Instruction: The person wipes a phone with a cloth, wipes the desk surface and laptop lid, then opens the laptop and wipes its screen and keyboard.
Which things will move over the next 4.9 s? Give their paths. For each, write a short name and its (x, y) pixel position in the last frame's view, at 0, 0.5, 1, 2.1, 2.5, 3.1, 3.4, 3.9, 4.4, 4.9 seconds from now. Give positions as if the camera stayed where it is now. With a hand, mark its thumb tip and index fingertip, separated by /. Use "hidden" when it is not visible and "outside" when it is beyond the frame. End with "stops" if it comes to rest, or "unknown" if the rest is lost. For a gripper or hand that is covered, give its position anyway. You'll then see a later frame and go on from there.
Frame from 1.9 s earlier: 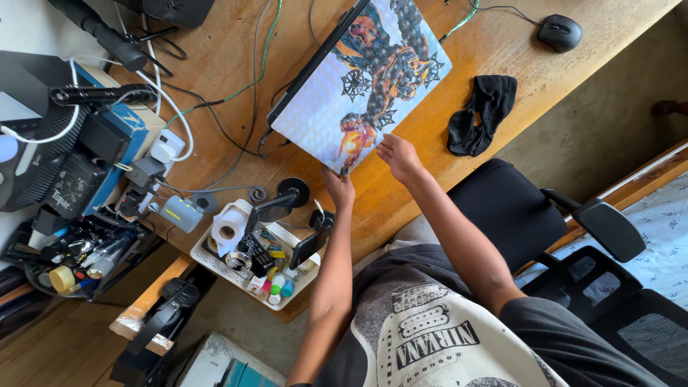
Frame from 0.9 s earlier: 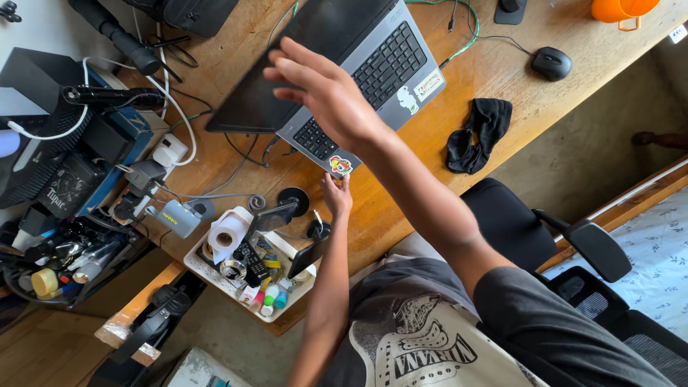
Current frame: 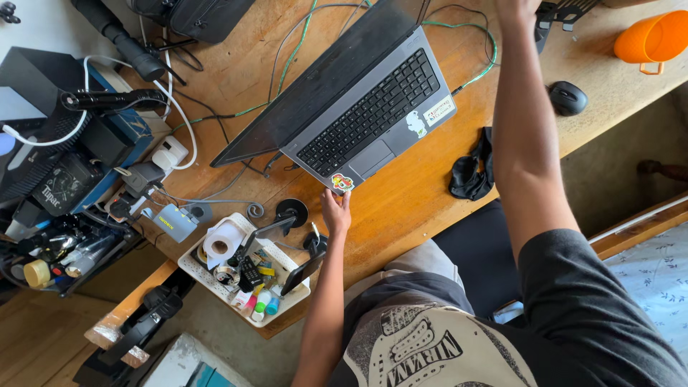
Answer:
gray laptop with decorated lid: (349, 99) (345, 96) (343, 114) (346, 109) (345, 115) (346, 112) (344, 110) (344, 110) (347, 110) (340, 110)
black cloth: (473, 170) (480, 154) (443, 173) (329, 179) (429, 124) (432, 99) (315, 166) (319, 132) (393, 78) (327, 136)
left hand: (349, 192)/(334, 186) (345, 186)/(330, 180) (324, 188)/(311, 177) (320, 185)/(317, 173) (319, 183)/(319, 174) (321, 183)/(316, 172) (321, 182)/(316, 172) (319, 182)/(316, 171) stops
right hand: (482, 16)/(484, 11) (469, 135)/(486, 120) (418, 177)/(429, 161) (327, 203)/(316, 190) (422, 126)/(439, 110) (413, 104)/(429, 85) (331, 183)/(312, 176) (321, 145)/(311, 134) (405, 70)/(412, 47) (334, 146)/(330, 137)

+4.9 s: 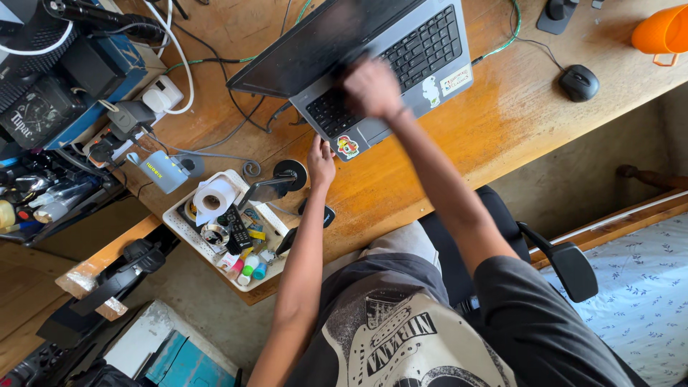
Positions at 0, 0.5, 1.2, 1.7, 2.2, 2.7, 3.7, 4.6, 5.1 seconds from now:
black cloth: (353, 77) (320, 119) (336, 105) (461, 37) (328, 75) (377, 40) (285, 105) (406, 4) outside
left hand: (326, 142)/(323, 128) (326, 145)/(325, 130) (325, 137)/(328, 136) (312, 133)/(300, 118) (216, 83)/(240, 67) (222, 86)/(233, 63) (212, 86)/(242, 79) (228, 97)/(251, 67) (226, 87)/(256, 93)
right hand: (352, 96)/(350, 86) (320, 147)/(309, 136) (345, 111)/(335, 98) (462, 41)/(474, 26) (332, 77)/(337, 64) (388, 30)/(395, 24) (289, 112)/(293, 95) (401, 10)/outside outside

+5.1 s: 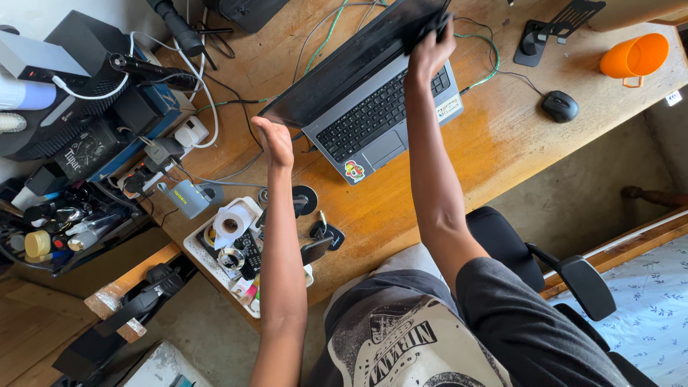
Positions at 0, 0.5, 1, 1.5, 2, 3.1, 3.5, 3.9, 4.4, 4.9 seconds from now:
black cloth: (432, 28) (363, 67) (419, 32) (345, 65) (409, 18) (297, 110) (288, 110) (284, 113) (323, 115) (308, 131)
left hand: (252, 119)/(275, 124) (246, 124)/(270, 105) (250, 123)/(272, 104) (251, 122)/(259, 107) (253, 120)/(270, 99) (250, 117)/(270, 97) (257, 119)/(280, 98) (256, 119)/(283, 98) (256, 124)/(283, 99) (259, 123)/(298, 104)
right hand: (429, 31)/(438, 12) (365, 73)/(372, 40) (421, 39)/(441, 17) (351, 62)/(354, 38) (418, 22)/outside (303, 120)/(293, 105) (294, 121)/(287, 109) (284, 117)/(282, 106) (331, 129)/(325, 112) (305, 136)/(313, 126)

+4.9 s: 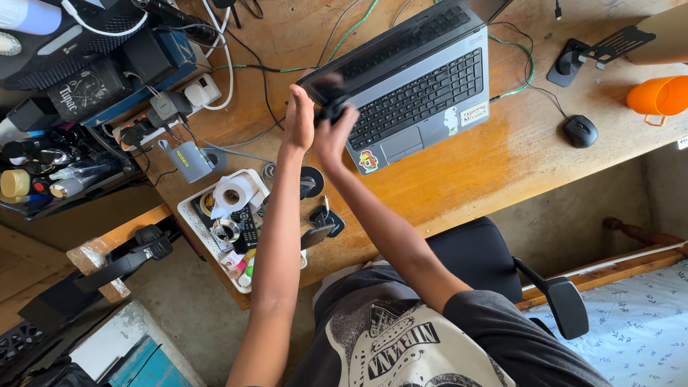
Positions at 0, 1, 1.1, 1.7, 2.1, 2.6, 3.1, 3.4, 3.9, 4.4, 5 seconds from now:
gray laptop with decorated lid: (400, 80) (405, 70) stops
black cloth: (332, 109) (327, 108) (330, 114) (332, 110) (318, 93) (353, 74) (389, 70) (410, 48) (444, 31) (336, 107) (422, 50)
left hand: (291, 90)/(331, 78) (298, 84)/(320, 85) (293, 91)/(320, 86) (295, 82)/(335, 87) (291, 82)/(327, 84) (294, 83)/(321, 74) (291, 82)/(328, 70) (294, 83)/(331, 73) (292, 82)/(328, 71) (288, 83)/(327, 72) (279, 89)/(312, 87)
right hand: (328, 114)/(339, 105) (326, 115)/(328, 104) (332, 118)/(335, 105) (333, 114)/(339, 100) (325, 100)/(326, 84) (349, 88)/(358, 71) (389, 77)/(406, 63) (394, 61)/(421, 44) (434, 42)/(450, 25) (340, 108)/(349, 95) (422, 57)/(444, 42)

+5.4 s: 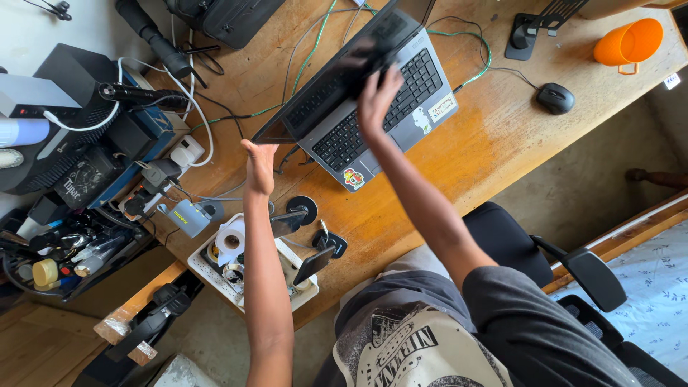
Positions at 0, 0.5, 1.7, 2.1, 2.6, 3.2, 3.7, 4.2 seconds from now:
gray laptop with decorated lid: (357, 97) (358, 98) (353, 101) (351, 100) (350, 101) stops
black cloth: (374, 71) hidden (266, 136) (272, 148) (273, 154) (300, 148) (352, 95) (308, 151)
left hand: (243, 146)/(277, 120) (242, 141)/(282, 126) (249, 140)/(280, 128) (244, 138)/(282, 143) (246, 144)/(280, 153) (243, 140)/(283, 116) stops
right hand: (375, 70)/(393, 57) outside (267, 155)/(262, 140) (279, 167)/(267, 152) (284, 165)/(276, 148) (303, 155)/(299, 137) (361, 93)/(367, 86) (313, 142)/(318, 138)

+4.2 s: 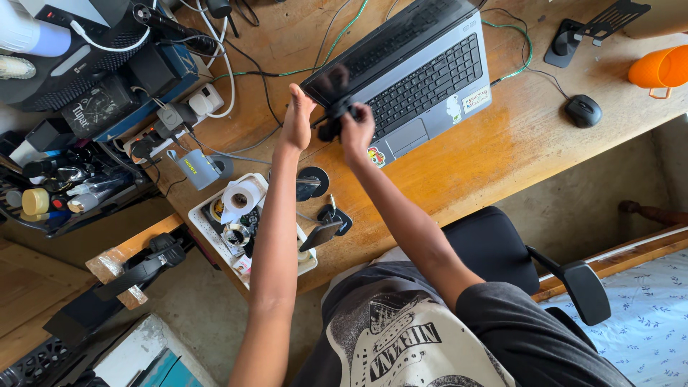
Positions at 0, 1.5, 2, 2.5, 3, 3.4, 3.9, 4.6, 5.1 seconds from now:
black cloth: (338, 118) (327, 99) (335, 74) (376, 36) (326, 99) (446, 23) (359, 93) (422, 81) (353, 123)
left hand: (291, 90)/(326, 74) (291, 85)/(315, 76) (289, 88)/(312, 78) (291, 86)/(323, 71) (293, 84)/(325, 80) (295, 94)/(328, 78) (289, 91)/(321, 71) (289, 91)/(322, 71) (285, 92)/(313, 71)
right hand: (344, 110)/(350, 107) (324, 103)/(331, 101) (333, 82)/(342, 71) (378, 50)/(388, 26) (332, 112)/(331, 91) (446, 31)/(464, 18) (357, 97)/(371, 81) (409, 72)/(412, 56) (366, 117)/(359, 103)

